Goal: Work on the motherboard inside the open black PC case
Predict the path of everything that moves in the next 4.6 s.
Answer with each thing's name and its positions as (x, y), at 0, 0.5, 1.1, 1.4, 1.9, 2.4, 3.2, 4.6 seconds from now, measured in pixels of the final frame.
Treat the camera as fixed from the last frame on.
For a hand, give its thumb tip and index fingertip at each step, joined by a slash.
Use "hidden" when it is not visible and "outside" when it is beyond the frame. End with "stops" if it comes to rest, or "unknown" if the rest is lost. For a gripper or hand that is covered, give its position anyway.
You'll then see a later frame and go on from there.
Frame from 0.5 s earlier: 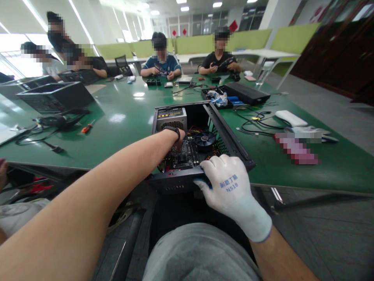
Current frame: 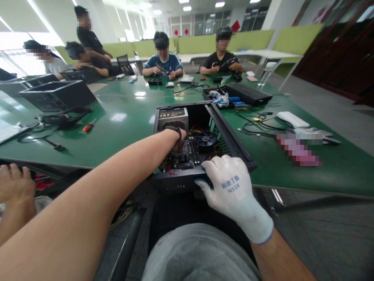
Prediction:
open black PC case: (196, 148) (196, 147) (196, 148) (195, 146) (190, 116) (186, 106) (193, 140) (199, 150)
right hand: (199, 179)/(205, 169) (199, 180)/(205, 170) (199, 180)/(205, 170) (196, 179)/(207, 171) (187, 126)/(195, 118) (189, 113)/(192, 107) (197, 167)/(205, 159) (201, 187)/(207, 178)

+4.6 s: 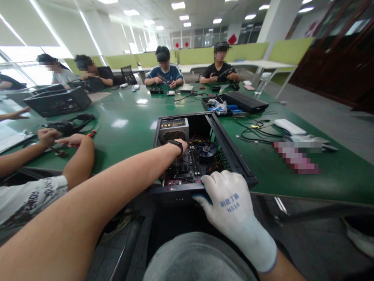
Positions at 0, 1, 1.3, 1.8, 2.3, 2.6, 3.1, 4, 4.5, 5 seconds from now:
open black PC case: (196, 158) (196, 157) (192, 151) (189, 118) (189, 117) (191, 132) (196, 154) (198, 159) stops
left hand: (177, 163)/(181, 152) (189, 159)/(185, 152) (191, 132)/(185, 132) (176, 109)/(174, 115) (175, 110)/(173, 110) (186, 126)/(181, 124) (186, 154)/(183, 149) (180, 165)/(183, 154) (181, 164)/(183, 154) (186, 164)/(184, 155)
right hand: (199, 195)/(205, 185) (195, 196)/(205, 186) (192, 176)/(204, 168) (187, 124)/(195, 118) (188, 126)/(194, 121) (191, 145)/(199, 139) (200, 189)/(207, 181) (201, 198)/(206, 188) stops

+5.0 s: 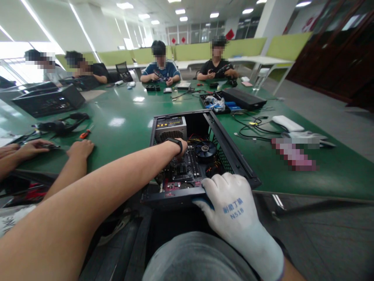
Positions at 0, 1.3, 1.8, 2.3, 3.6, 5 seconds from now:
open black PC case: (195, 158) (196, 159) (196, 159) (194, 157) (182, 118) (193, 153)
right hand: (199, 199)/(205, 188) (199, 198)/(205, 187) (199, 198)/(205, 186) (198, 193)/(206, 184) (182, 129)/(189, 122) (196, 187)/(202, 177)

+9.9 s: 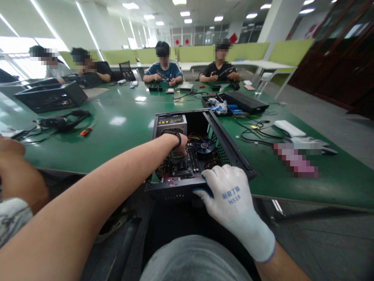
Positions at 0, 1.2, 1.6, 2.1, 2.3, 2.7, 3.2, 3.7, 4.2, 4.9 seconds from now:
open black PC case: (195, 155) (184, 113) (188, 131) (194, 156) (195, 158) stops
left hand: (184, 157)/(181, 149) (171, 112)/(169, 109) (183, 128)/(179, 125) (179, 159)/(181, 147) (180, 165)/(181, 151) (179, 164)/(179, 151) stops
right hand: (198, 188)/(206, 179) (185, 120)/(190, 114) (189, 145)/(197, 138) (197, 193)/(204, 183) (198, 197)/(205, 186) (197, 196)/(204, 185) stops

